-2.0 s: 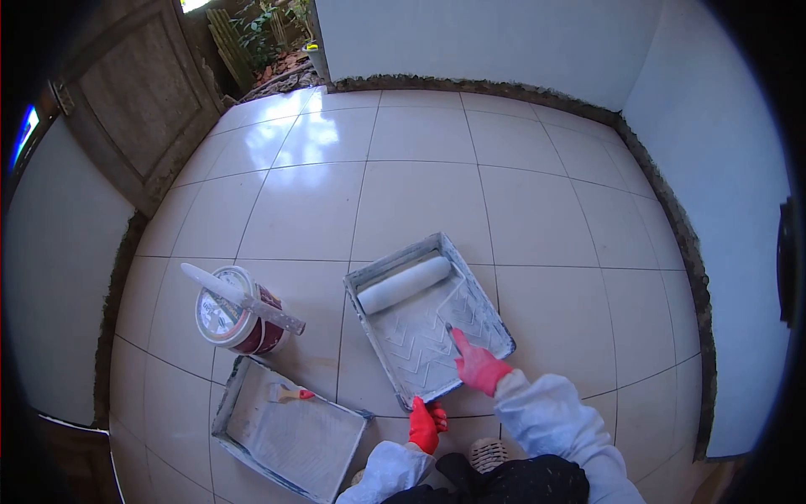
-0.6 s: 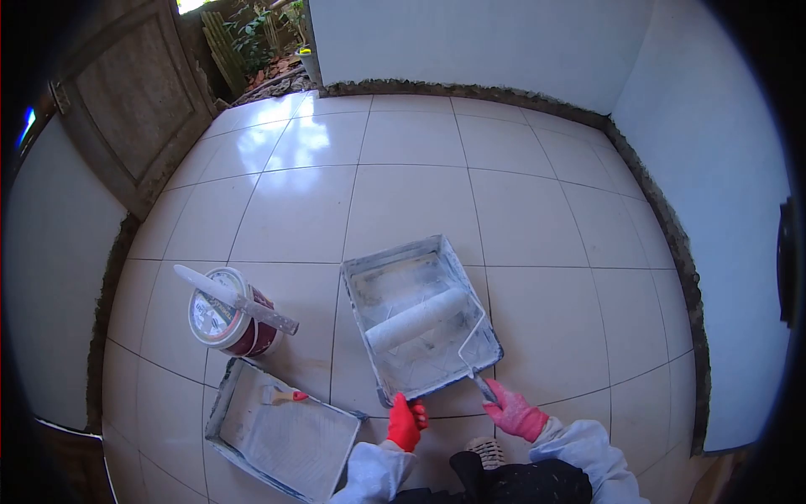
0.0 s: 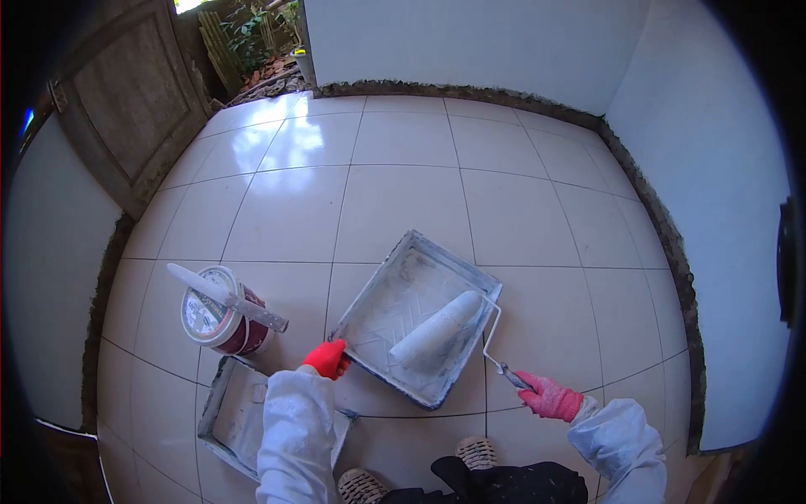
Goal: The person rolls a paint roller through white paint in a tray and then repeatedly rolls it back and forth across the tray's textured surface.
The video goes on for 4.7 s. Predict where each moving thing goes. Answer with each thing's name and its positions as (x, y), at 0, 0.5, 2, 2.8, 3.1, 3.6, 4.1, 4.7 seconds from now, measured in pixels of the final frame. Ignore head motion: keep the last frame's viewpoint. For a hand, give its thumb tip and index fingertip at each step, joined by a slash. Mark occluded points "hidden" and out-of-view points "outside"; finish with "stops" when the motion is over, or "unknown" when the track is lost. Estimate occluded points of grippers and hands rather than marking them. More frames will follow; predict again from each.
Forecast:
white paint roller: (437, 329) (414, 313) (383, 290) (418, 317) (397, 298) (385, 293) (404, 310) (405, 310)
left hand: (343, 343)/(346, 361) (378, 378)/(368, 379) (404, 385)/(398, 392) stops
right hand: (521, 394)/(513, 378) (497, 363)/(492, 343) (469, 326)/(465, 310) (507, 350)/(503, 336) (483, 349)/(482, 340) (464, 339)/(469, 331) (487, 346)/(498, 341) (488, 347)/(501, 345)

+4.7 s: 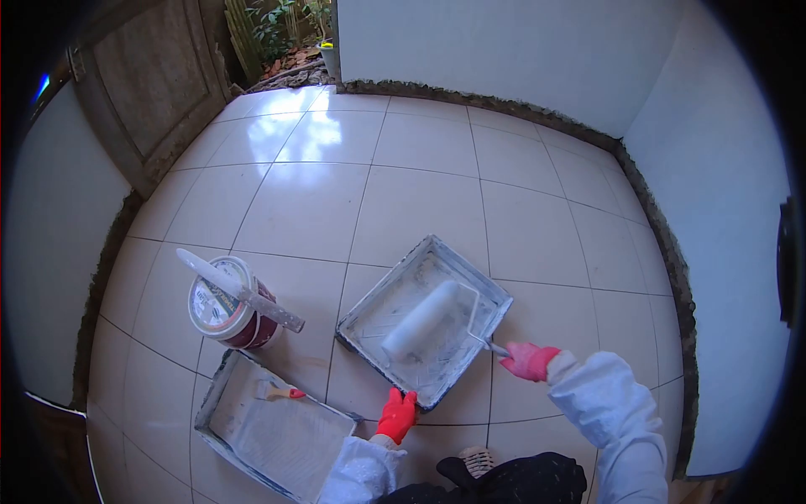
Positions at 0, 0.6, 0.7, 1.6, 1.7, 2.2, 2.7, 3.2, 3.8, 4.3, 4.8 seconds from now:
white paint roller: (422, 319) (396, 294) (397, 297) (407, 308) (398, 297) (410, 311) (438, 333) (409, 299) (421, 328) (423, 325) (436, 295)
left hand: (413, 394)/(408, 399) (413, 394)/(409, 399) (416, 401)/(415, 405) (244, 418)/(245, 406) (240, 423)/(240, 409) (378, 397)/(364, 384) (375, 368)/(378, 369) (369, 354)/(370, 358) (423, 402)/(421, 401) (439, 411)/(433, 409) (454, 411)/(444, 411)
right hand: (501, 362)/(513, 360) (468, 339)/(478, 341) (472, 342)/(482, 343) (481, 348)/(491, 348) (465, 348)/(476, 345) (487, 350)/(496, 348) (518, 364)/(529, 361) (481, 361)/(490, 363) (485, 406)/(484, 385) (480, 403)/(479, 381) (495, 390)/(500, 377)

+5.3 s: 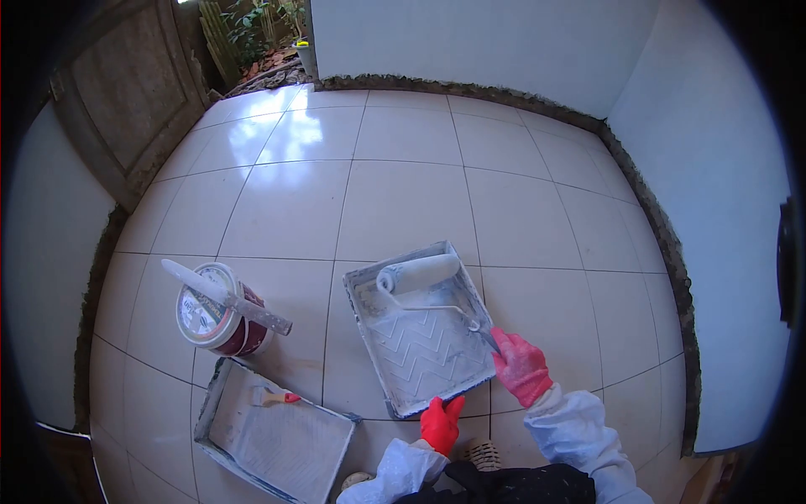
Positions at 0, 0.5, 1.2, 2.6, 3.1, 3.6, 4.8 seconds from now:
white paint roller: (419, 275) (410, 287) (413, 293) (403, 284) (444, 249) (414, 249) (358, 270)
left hand: (453, 404)/(451, 404) (450, 406)/(446, 406) (454, 401)/(445, 403) (445, 400)/(451, 396) stops
right hand: (498, 355)/(498, 332) (462, 358)/(465, 339) (451, 379)/(452, 353) (455, 364)/(456, 336) (481, 344)/(487, 320) (446, 337)/(456, 317) (413, 354)/(417, 332)

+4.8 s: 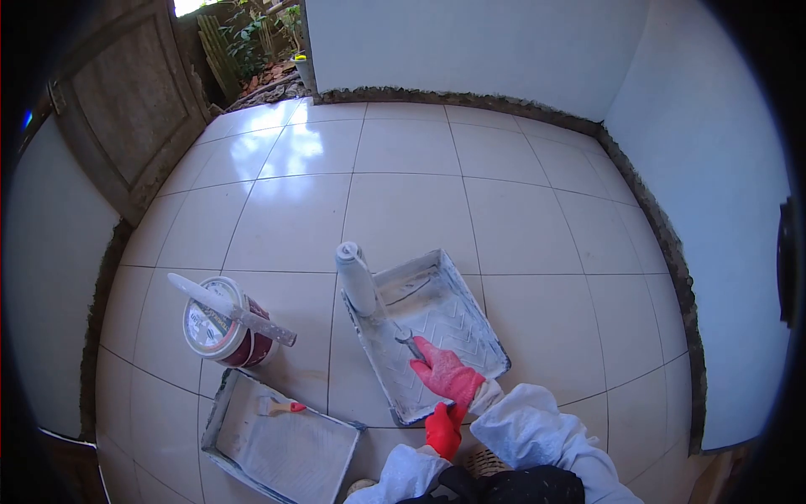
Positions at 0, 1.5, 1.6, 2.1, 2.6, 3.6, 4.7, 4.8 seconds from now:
white paint roller: (359, 282) (438, 250) (423, 254) (365, 280) (412, 314) (396, 287) (435, 361) (431, 355)
right hand: (414, 363)/(418, 341) (472, 325)/(481, 304) (458, 333)/(468, 311) (415, 364)/(422, 337) (468, 384)/(456, 382) (440, 346)/(443, 329) (492, 430)/(494, 407) (489, 420)/(490, 399)

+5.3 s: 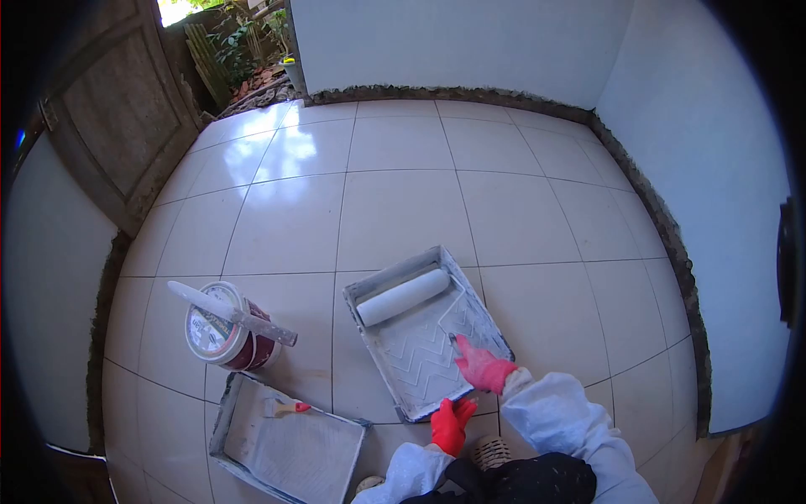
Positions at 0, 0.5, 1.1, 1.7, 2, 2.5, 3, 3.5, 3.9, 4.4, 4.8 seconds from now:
white paint roller: (405, 299) (405, 286) (402, 281) (401, 281) (421, 316) (437, 349) (450, 361) (443, 350) (420, 312) (424, 318) (426, 304)
left hand: (446, 401)/(459, 398) (443, 399)/(458, 395) (443, 397)/(458, 394) (443, 397)/(458, 393) (445, 397)/(459, 396) (441, 400)/(454, 397) (447, 404)/(457, 401) (433, 409)/(443, 409) stops
right hand: (459, 360)/(461, 337) (451, 356)/(455, 330) (446, 346)/(451, 322) (446, 346)/(451, 321) (473, 394)/(478, 366) (502, 424)/(505, 399) (519, 429)/(517, 405) (515, 421)/(514, 394) (486, 384)/(485, 358) (487, 391)/(489, 365) (481, 380)/(484, 353)

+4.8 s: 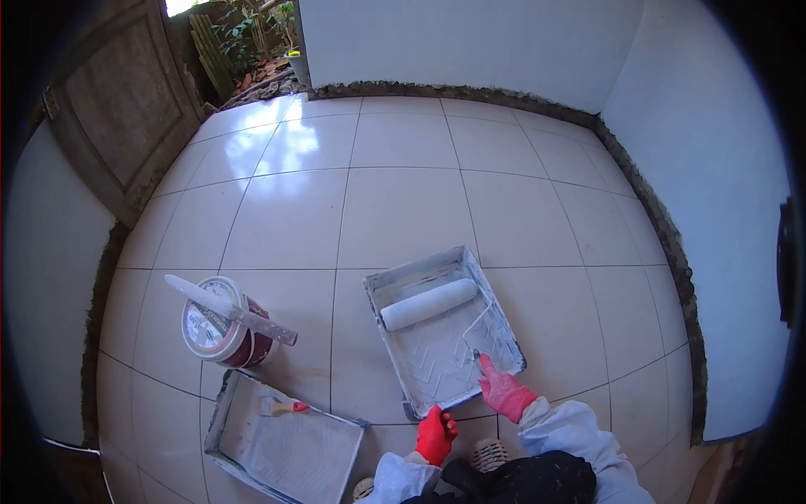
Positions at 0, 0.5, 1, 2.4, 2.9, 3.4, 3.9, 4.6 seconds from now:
white paint roller: (429, 305) (398, 284) (404, 298) (404, 297) (394, 290) (435, 304) (435, 302) (434, 334)
gray paint tray with chevron ridges: (443, 331) (428, 328) stops
right hand: (483, 383)/(486, 356) (454, 349)/(454, 325) (461, 370)/(463, 346) (472, 380)/(469, 360) (452, 363)/(452, 341) (502, 401)/(508, 380) (532, 384)/(534, 363) (512, 409)/(511, 380)

